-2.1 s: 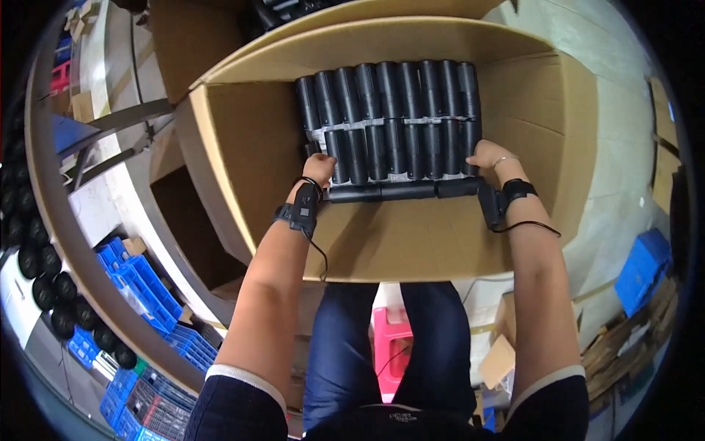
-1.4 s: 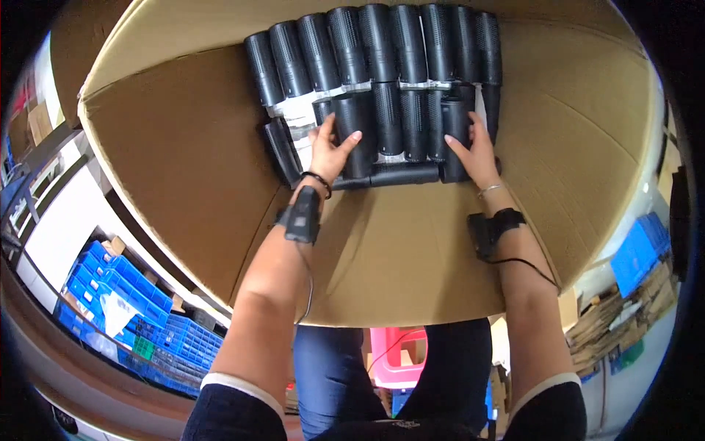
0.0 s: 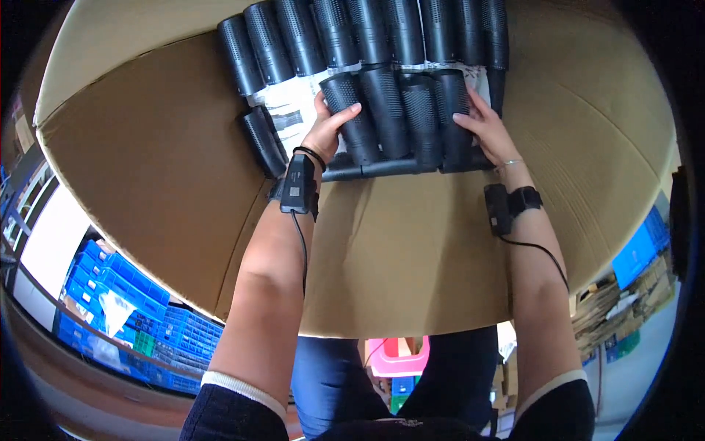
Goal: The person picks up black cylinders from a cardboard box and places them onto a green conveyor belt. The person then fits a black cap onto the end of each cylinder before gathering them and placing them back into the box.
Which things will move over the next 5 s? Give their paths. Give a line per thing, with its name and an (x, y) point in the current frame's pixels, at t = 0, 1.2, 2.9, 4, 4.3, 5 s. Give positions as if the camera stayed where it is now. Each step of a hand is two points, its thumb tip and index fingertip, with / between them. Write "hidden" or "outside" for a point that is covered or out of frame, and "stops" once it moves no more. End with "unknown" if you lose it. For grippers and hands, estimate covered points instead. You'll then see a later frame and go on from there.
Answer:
bunch of black cylinders: (399, 117) (385, 123) (376, 119) (373, 123) (387, 110) (293, 330)
right hand: (457, 116)/(465, 86) (458, 110)/(433, 108) (425, 97)/(407, 98) (403, 105)/(384, 110) (439, 127)/(407, 117) outside

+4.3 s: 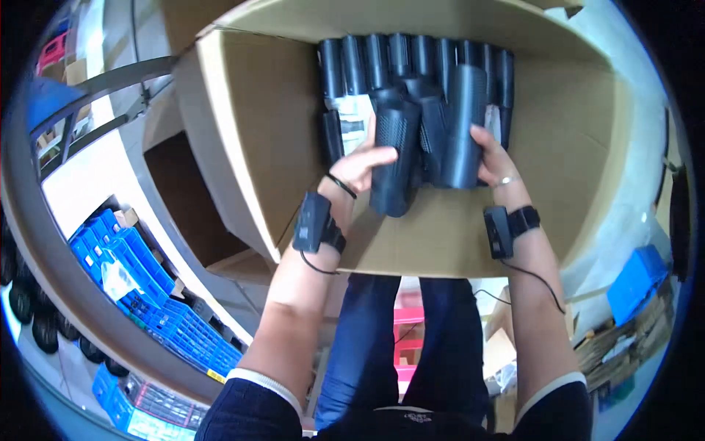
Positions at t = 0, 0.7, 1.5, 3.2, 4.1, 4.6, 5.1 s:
bunch of black cylinders: (427, 135) (276, 421) (249, 377) hidden hidden hidden hidden
black cylinder: hidden hidden hidden (211, 428) (241, 440) outside (112, 346)
black cylinder: hidden hidden hidden (228, 424) (228, 424) (228, 424) (245, 367)
left hand: (394, 161)/(393, 123) (278, 439)/(255, 380) (260, 382)/(262, 366) outside/(249, 436) (260, 418)/(240, 405) (259, 440)/(245, 424) (230, 370)/(235, 360)
right hand: (471, 129)/(449, 126) outside/(272, 404) (223, 384)/(225, 370) (265, 438)/(241, 422) (235, 418)/(235, 409) (259, 427)/(242, 412) (132, 334)/(94, 324)

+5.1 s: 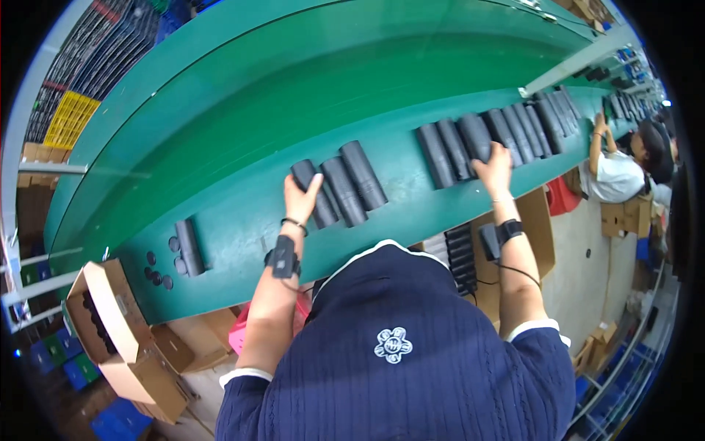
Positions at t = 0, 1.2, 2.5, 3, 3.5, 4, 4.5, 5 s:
black cylinder: (314, 193) (386, 162) hidden hidden hidden hidden hidden hidden
black cylinder: (344, 191) (346, 192) (422, 151) (537, 120) hidden hidden hidden hidden
black cylinder: (363, 175) (363, 175) (363, 175) (365, 174) (378, 178) (375, 169) (376, 178) (374, 182)
left hand: (320, 177)/(294, 173) (330, 173)/(316, 170) (355, 157)/(354, 153) (372, 182)/(362, 145) (389, 196)/(373, 161) (384, 189)/(371, 159) (383, 196)/(371, 167) (380, 200)/(368, 168)
right hand: (475, 163)/(492, 142) (407, 192)/(407, 153) (422, 186)/(436, 152) (542, 138)/(553, 129) (388, 170)/(377, 165) (378, 194)/(374, 153) (377, 197)/(373, 160) (373, 202)/(371, 164)

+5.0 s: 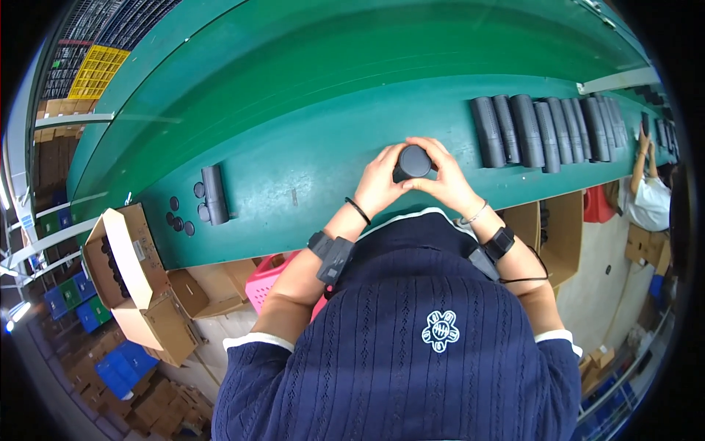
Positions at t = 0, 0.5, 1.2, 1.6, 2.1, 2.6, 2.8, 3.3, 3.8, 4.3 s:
black cylinder: (412, 163) (404, 159) (414, 165) (416, 161) (412, 168) (459, 146) (569, 124) hidden hidden hidden
black cylinder: hidden hidden hidden hidden hidden hidden hidden hidden (485, 253) (456, 239)
left hand: (416, 180)/(407, 144) (413, 182)/(405, 142) (414, 177)/(413, 145) (422, 181)/(413, 148) (418, 189)/(409, 149) (429, 172)/(416, 127) (413, 168)/(413, 149) (453, 219)/(457, 217) (468, 241)/(467, 242) (444, 227)/(454, 237)
right hand: (408, 184)/(412, 141) (410, 178)/(408, 134) (428, 174)/(417, 145) (424, 170)/(418, 141) (412, 192)/(416, 147) (452, 178)/(471, 143) (557, 148)/(577, 131) (539, 264)/(547, 258) (462, 307)/(468, 302) (456, 282)/(461, 272)

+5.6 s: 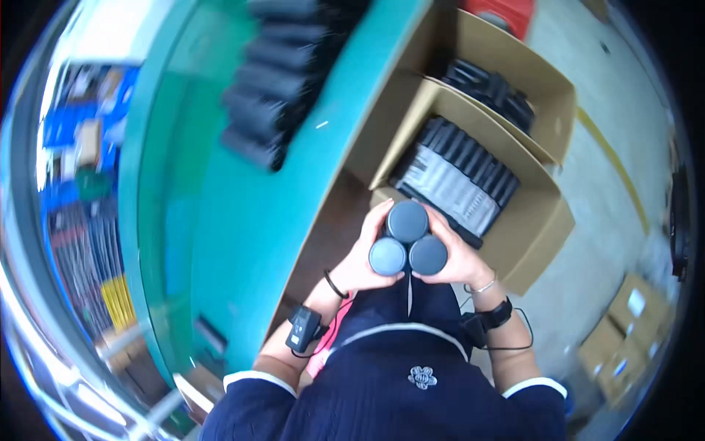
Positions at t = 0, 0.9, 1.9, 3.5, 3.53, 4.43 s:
black cylinder: (388, 256) (225, 267) (210, 284) hidden hidden hidden
black cylinder: (408, 222) (196, 259) stops
black cylinder: (427, 256) (245, 220) (230, 201) (242, 201) (242, 201) (231, 225)
left hand: (401, 275)/(393, 203) (228, 266)/(218, 240) (213, 280)/(205, 268) (210, 245)/(216, 233) (212, 244)/(218, 232) (232, 230)/(227, 211)
right hand: (420, 275)/(418, 203) (224, 229)/(235, 211) (242, 218)/(217, 186) (251, 151)/(230, 120) (253, 182)/(234, 149) (225, 224)/(218, 217)

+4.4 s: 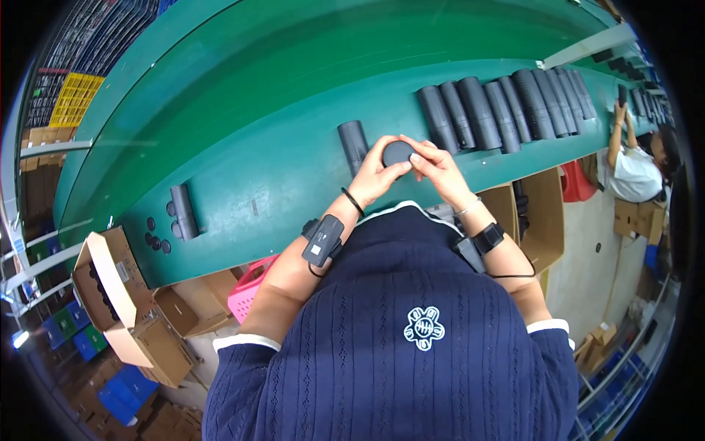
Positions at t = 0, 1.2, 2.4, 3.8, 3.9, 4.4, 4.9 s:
black cylinder: (354, 147) (381, 160) hidden hidden hidden hidden hidden
black cylinder: hidden hidden hidden (414, 218) (416, 219) (471, 216) (500, 233)
black cylinder: hidden hidden hidden (418, 247) (419, 248) (455, 246) (474, 248)
left hand: (408, 166)/(403, 144) (390, 172)/(381, 146) (436, 197)/(438, 196) (414, 213)/(405, 213) (415, 214)/(407, 214) (467, 225)/(463, 213) (470, 255)/(477, 244)
right hand: (412, 159)/(401, 143) (394, 161)/(384, 145) (561, 207)/(563, 202) (416, 253)/(422, 244) (418, 255)/(424, 246) (451, 248)/(458, 245) (476, 256)/(478, 247)

